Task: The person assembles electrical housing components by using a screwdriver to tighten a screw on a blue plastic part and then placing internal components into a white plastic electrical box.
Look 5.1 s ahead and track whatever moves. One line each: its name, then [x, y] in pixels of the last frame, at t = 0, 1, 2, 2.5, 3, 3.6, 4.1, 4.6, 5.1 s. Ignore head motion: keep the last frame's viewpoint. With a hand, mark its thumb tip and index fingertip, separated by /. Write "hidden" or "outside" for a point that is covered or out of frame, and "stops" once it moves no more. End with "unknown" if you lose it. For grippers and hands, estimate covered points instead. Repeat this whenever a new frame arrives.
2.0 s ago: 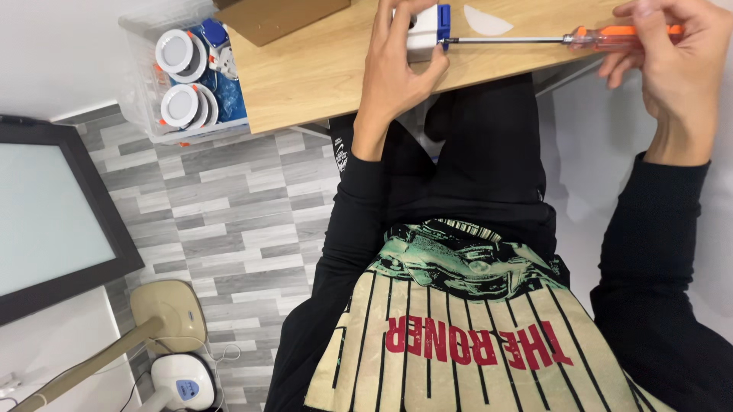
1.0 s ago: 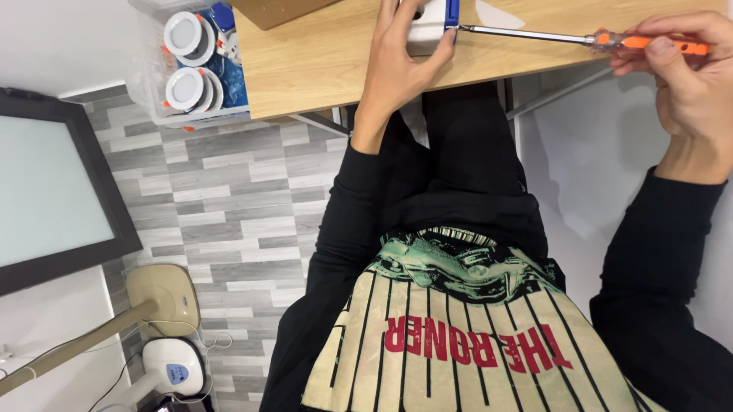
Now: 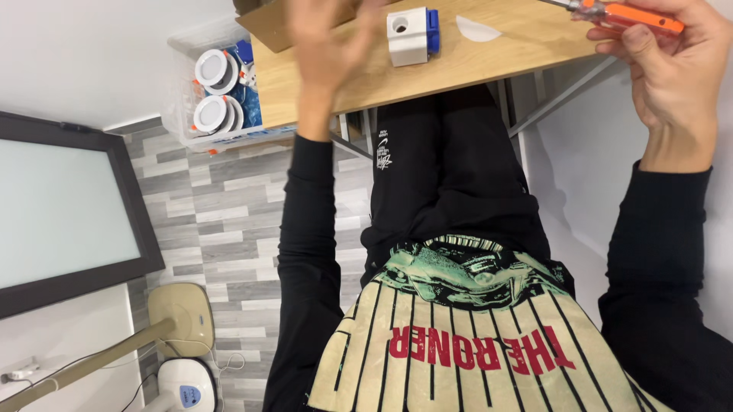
orange-handled screwdriver: [607, 11] [553, 56] [547, 62] [544, 63] [544, 61] [547, 61] [545, 65] [548, 64] [547, 59]
left hand: [374, 2]/[363, 2] [435, 59]/[422, 20] [438, 63]/[425, 21] [439, 62]/[427, 21] [439, 60]/[428, 22] [440, 62]/[429, 21] [418, 43]/[425, 19] [419, 49]/[425, 20] [419, 50]/[423, 22]
right hand: [633, 26]/[631, 1] [621, 40]/[617, 39] [584, 77]/[600, 54] [585, 61]/[597, 43] [587, 50]/[589, 47] [594, 51]/[598, 41] [590, 50]/[591, 45] [599, 36]/[595, 42] [605, 24]/[591, 34]

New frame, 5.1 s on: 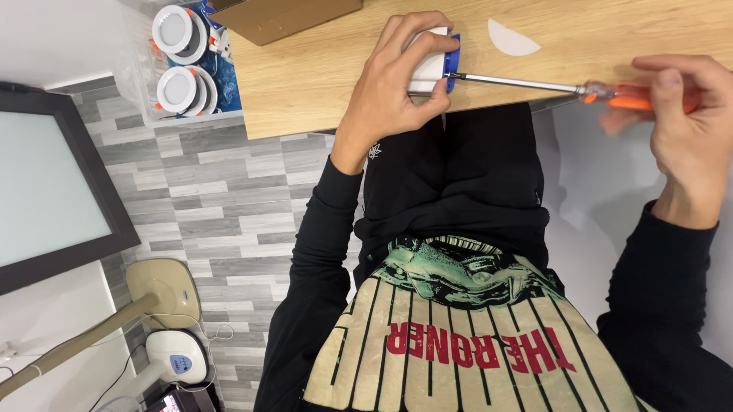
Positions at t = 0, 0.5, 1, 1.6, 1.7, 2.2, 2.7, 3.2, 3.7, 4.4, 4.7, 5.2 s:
orange-handled screwdriver: [584, 90] [589, 84] [597, 89] [624, 82] [627, 82] [620, 70] [611, 76] [598, 86] [596, 85] [579, 86] stops
left hand: [443, 82]/[452, 50] [444, 81]/[451, 51] [451, 75]/[450, 49] [356, 7]/[361, 4] outside [453, 73]/[429, 6] [465, 85]/[442, 40] [461, 82]/[455, 54] [460, 81]/[462, 54] stops
right hand: [663, 67]/[640, 68] [625, 103]/[660, 70] [655, 98]/[663, 84] [696, 98]/[702, 83] [701, 98]/[706, 82] [694, 88]/[706, 67] [700, 82]/[697, 69] [682, 89]/[679, 75] [675, 83]/[671, 68] [676, 73]/[633, 68] [639, 94]/[657, 70] [643, 82]/[644, 71]

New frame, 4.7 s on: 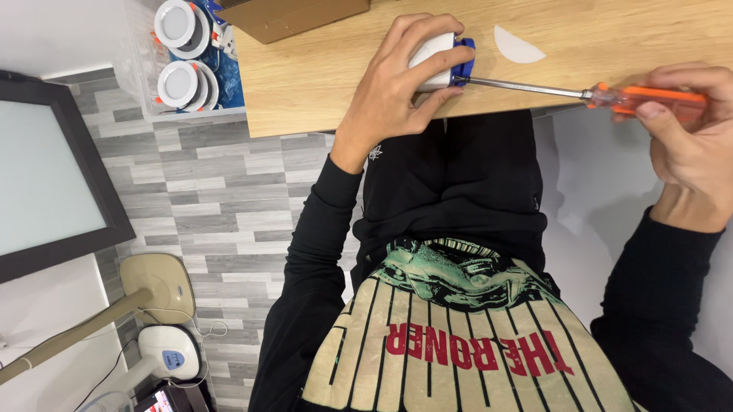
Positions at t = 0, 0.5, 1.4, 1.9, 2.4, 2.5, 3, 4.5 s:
orange-handled screwdriver: [589, 95] [587, 97] [590, 96] [588, 96] [587, 97] [589, 96] [589, 97] [605, 89]
right hand: [641, 104]/[660, 81] [645, 92]/[647, 82] [638, 109]/[656, 91] [644, 99]/[652, 86] [646, 92]/[652, 84] [642, 101]/[661, 86] [644, 97]/[658, 81] [671, 84]/[669, 76]

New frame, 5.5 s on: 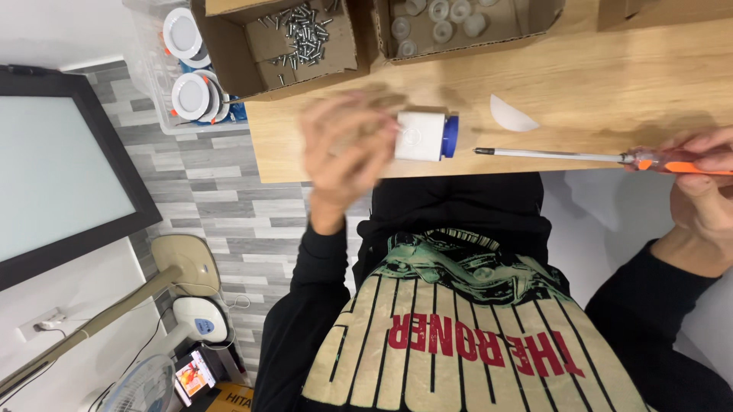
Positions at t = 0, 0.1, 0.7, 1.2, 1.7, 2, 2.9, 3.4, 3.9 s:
orange-handled screwdriver: [621, 158] [629, 158] [642, 150] [620, 151] [609, 153] [599, 157] [589, 159] stops
white plastic electrical box: [419, 135] [419, 135] [419, 139] [435, 126] [434, 125] [432, 128] [433, 134] [436, 132] [440, 133]
blue socket cover with black insert: [450, 136] [450, 136] [449, 145] [458, 122] [458, 126] [456, 130] [461, 134] [466, 131] [470, 132]
left hand: [400, 137]/[393, 135] [336, 103]/[333, 115] [447, 153]/[421, 105] [460, 151]/[449, 122] [460, 152]/[458, 131] [457, 152]/[458, 136] [455, 154]/[464, 138] [459, 152]/[466, 137] [461, 151]/[471, 138]
right hand: [691, 176]/[699, 165] [700, 176]/[704, 166] [696, 196]/[714, 168] [728, 161]/[713, 138] [717, 161]/[699, 150] [695, 164]/[683, 156] [656, 162]/[656, 162] [625, 184]/[645, 174] [642, 167]/[654, 147]

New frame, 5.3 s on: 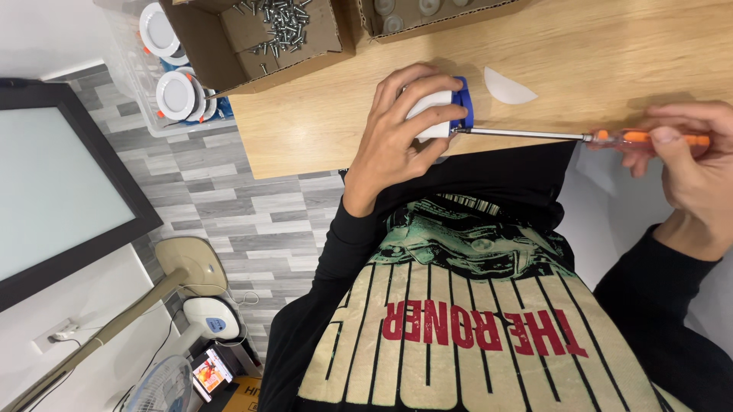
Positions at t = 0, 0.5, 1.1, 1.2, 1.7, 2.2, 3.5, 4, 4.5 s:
orange-handled screwdriver: [588, 137] [589, 135] [594, 131] [594, 135] [596, 133] [599, 132] [606, 139] [616, 101] [627, 61]
left hand: [445, 126]/[464, 116] [446, 127]/[464, 115] [446, 128]/[463, 117] [448, 127]/[463, 116] [455, 125]/[464, 114] [454, 130]/[465, 115] [466, 126]/[462, 115] [446, 132]/[438, 120] [317, 75]/[294, 85]
right hand: [658, 127]/[657, 111] [696, 131]/[652, 100] [661, 157]/[666, 104] [689, 110]/[654, 106] [668, 131]/[655, 104] [645, 150]/[668, 116] [666, 151]/[671, 136] unknown

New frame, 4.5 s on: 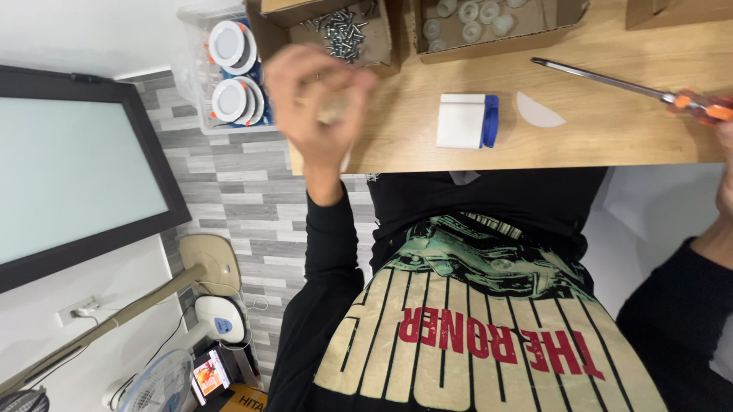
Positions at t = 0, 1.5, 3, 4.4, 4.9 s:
orange-handled screwdriver: [647, 92] [642, 103] outside outside outside
white plastic electrical box: [460, 120] [463, 125] [456, 138] stops
blue socket cover with black insert: [490, 120] [485, 132] [422, 47] hidden hidden
left hand: [367, 73]/[346, 79] [505, 163]/[503, 115] [425, 142]/[328, 44] unknown
right hand: [728, 123]/[708, 107] [606, 112]/[613, 104] outside outside outside

